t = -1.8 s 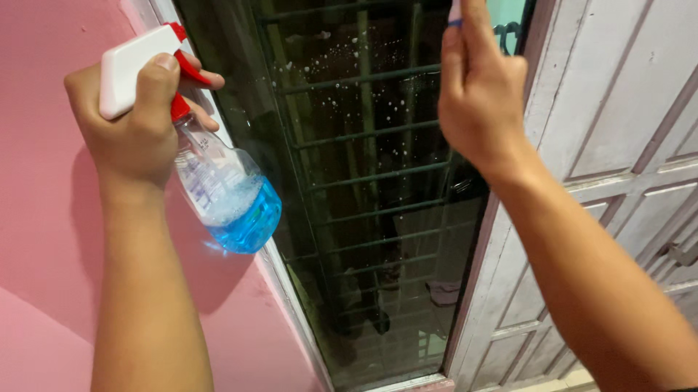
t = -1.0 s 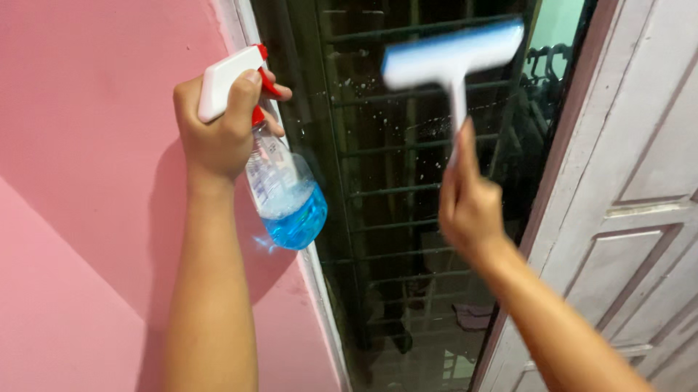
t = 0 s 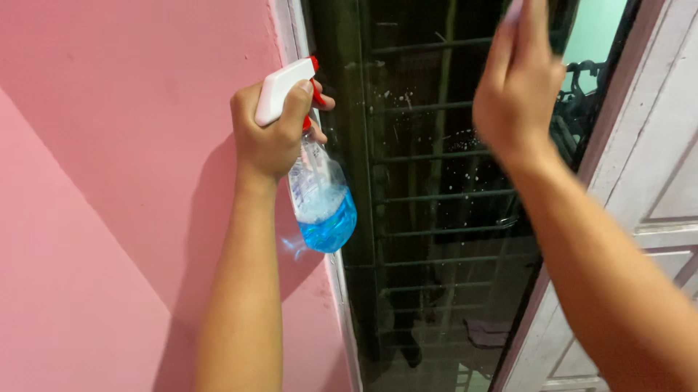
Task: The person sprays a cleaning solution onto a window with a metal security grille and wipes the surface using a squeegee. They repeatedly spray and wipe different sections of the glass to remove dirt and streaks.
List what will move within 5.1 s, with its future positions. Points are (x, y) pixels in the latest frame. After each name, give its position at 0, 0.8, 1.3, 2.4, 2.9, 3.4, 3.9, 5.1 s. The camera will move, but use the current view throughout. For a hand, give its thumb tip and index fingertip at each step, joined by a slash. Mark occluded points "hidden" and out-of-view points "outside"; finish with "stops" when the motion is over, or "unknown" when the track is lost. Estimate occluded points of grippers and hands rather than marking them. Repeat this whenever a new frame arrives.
spray bottle of blue cleaner: (313, 163) (316, 162) (328, 188) (345, 207) (356, 226) (363, 231) (363, 236) (292, 187)
white and blue squeegee: (514, 11) (450, 30) (418, 134) (516, 38) (546, 32) (502, 136) (490, 99) outside
left hand: (303, 82)/(317, 87) (310, 81)/(325, 86) (326, 109)/(331, 109) (342, 139)/(342, 139) (373, 171)/(367, 168) (378, 185)/(376, 181) (379, 193)/(377, 188) (290, 108)/(299, 109)
right hand: (501, 34)/(515, 3) (442, 74)/(469, 19) (421, 203)/(436, 160) (508, 93)/(514, 56) (544, 59)/(551, 22) (500, 194)/(517, 157) (484, 161)/(503, 127) (510, 65)/outside

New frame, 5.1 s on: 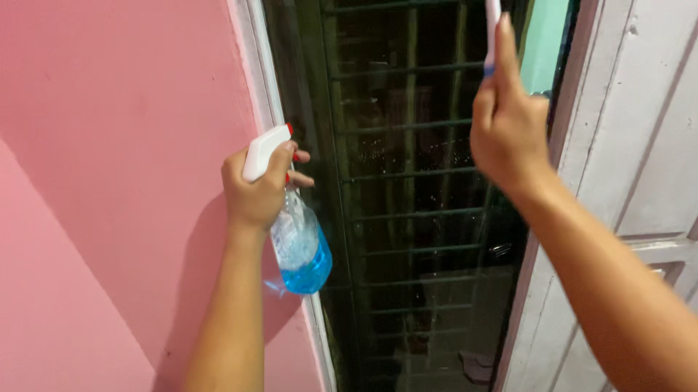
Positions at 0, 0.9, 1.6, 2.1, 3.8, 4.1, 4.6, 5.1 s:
spray bottle of blue cleaner: (291, 218) (299, 216) (297, 212) (296, 214) (301, 203) (299, 206) stops
white and blue squeegee: (493, 16) (463, 95) (464, 38) outside (538, 7) (508, 13) (444, 26) (378, 39)
right hand: (492, 93)/(507, 34) (470, 165)/(484, 116) (471, 121)/(489, 65) (359, 53)/outside (534, 41)/(546, 9) outside outside (386, 126)/(401, 70)

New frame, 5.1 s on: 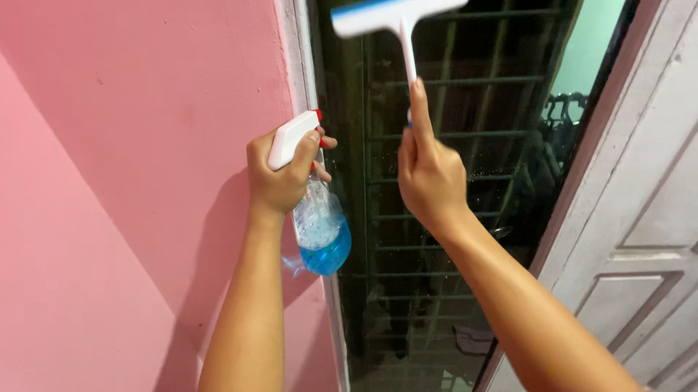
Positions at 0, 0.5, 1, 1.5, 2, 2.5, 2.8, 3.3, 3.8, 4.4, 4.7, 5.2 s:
spray bottle of blue cleaner: (314, 199) (317, 198) (319, 198) (321, 197) (325, 195) (327, 192) (329, 190) (330, 188) (341, 199) (353, 285) (354, 293) (352, 299)
white and blue squeegee: (406, 41) (395, 24) (419, 52) (423, 183) (537, 66) (529, 85) (539, 130) (532, 105) (480, 214) (434, 208) (446, 102) (384, 184)
left hand: (313, 130)/(322, 127) (316, 129)/(325, 123) (318, 129)/(325, 124) (319, 128)/(328, 128) (324, 128)/(331, 127) (324, 129)/(333, 127) (325, 131)/(334, 129) (327, 128)/(334, 126) (343, 145)/(344, 135) (357, 249)/(356, 236) (360, 256)/(360, 246) (355, 266)/(354, 254)
right hand: (406, 126)/(426, 74) (392, 81)/(408, 33) (423, 144)/(442, 96) (425, 241)/(438, 208) (521, 115)/(548, 75) (521, 171)/(545, 134) (526, 195)/(547, 165) (520, 155)/(546, 118) (480, 268)/(494, 239) (433, 245)/(424, 249) (443, 156)/(429, 151) (390, 229)/(386, 232)

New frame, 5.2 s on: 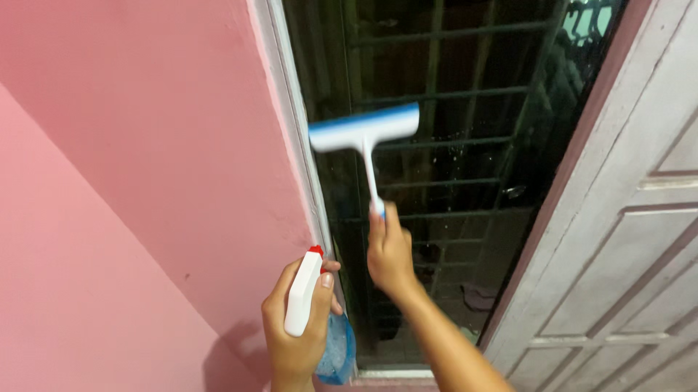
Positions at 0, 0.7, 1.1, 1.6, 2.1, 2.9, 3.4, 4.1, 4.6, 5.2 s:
spray bottle of blue cleaner: (323, 318) (329, 305) (341, 294) (352, 307) (366, 310) (361, 318) (351, 329) (428, 338) (437, 328) (484, 327)
white and blue squeegee: (368, 152) (399, 173) (420, 187) (538, 85) (515, 133) (488, 132) (420, 254) (396, 244) (406, 257) (387, 270)
left hand: (326, 275)/(326, 256) (337, 264)/(337, 243) (355, 247)/(353, 227) (363, 268)/(363, 250) (378, 276)/(375, 256) (373, 280)/(369, 261) (367, 288)/(365, 275) (443, 303)/(440, 287) (474, 330)/(441, 287) (402, 303)/(385, 275)

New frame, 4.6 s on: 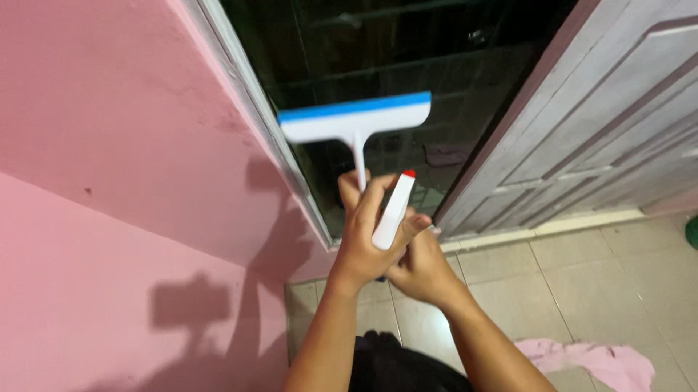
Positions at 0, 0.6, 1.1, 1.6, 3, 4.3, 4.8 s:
spray bottle of blue cleaner: (395, 226) (446, 222) (457, 222) (466, 216) (492, 210) (504, 207) (508, 208)
white and blue squeegee: (358, 147) (334, 164) (342, 157) (361, 156) outside outside outside
left hand: (434, 227)/(400, 181) (354, 203)/(333, 171) (358, 209)/(339, 181) (374, 208)/(349, 180) outside outside (432, 49)/outside
right hand: (374, 257)/(383, 213) (431, 215)/(434, 219) (443, 212)/(457, 190) (448, 202)/(464, 167) (479, 184)/(491, 147) (492, 177)/(502, 150) (497, 182)/(509, 153)

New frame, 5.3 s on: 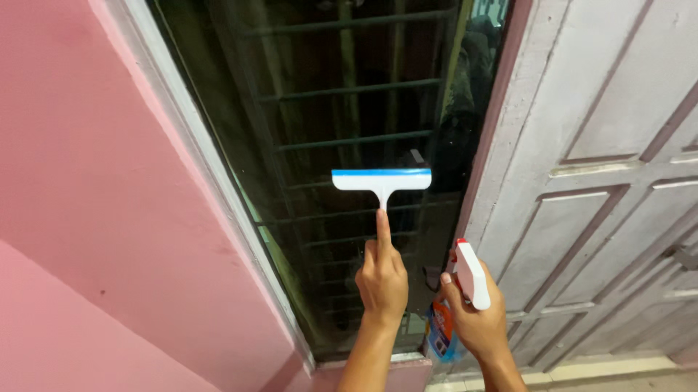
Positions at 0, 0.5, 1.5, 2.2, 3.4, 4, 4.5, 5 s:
spray bottle of blue cleaner: (455, 303) (458, 299) (423, 296) (412, 297) (410, 302) (416, 303) (417, 308) (419, 293)
white and blue squeegee: (383, 198) (418, 78) (260, 115) outside (243, 68) (208, 3) (249, 122) (252, 68)
left hand: (385, 234)/(378, 198) (405, 149)/(411, 103) (288, 181)/(258, 144) (282, 105)/(239, 47) (271, 148)/(238, 102) (242, 101)/(198, 50) (265, 176)/(237, 134) (276, 144)/(245, 99)
right hand: (443, 276)/(452, 252) (448, 275)/(456, 253) (411, 271)/(421, 244) (399, 269)/(409, 242) (399, 280)/(410, 249) (401, 279)/(410, 251) (402, 284)/(413, 258) (408, 269)/(419, 242)

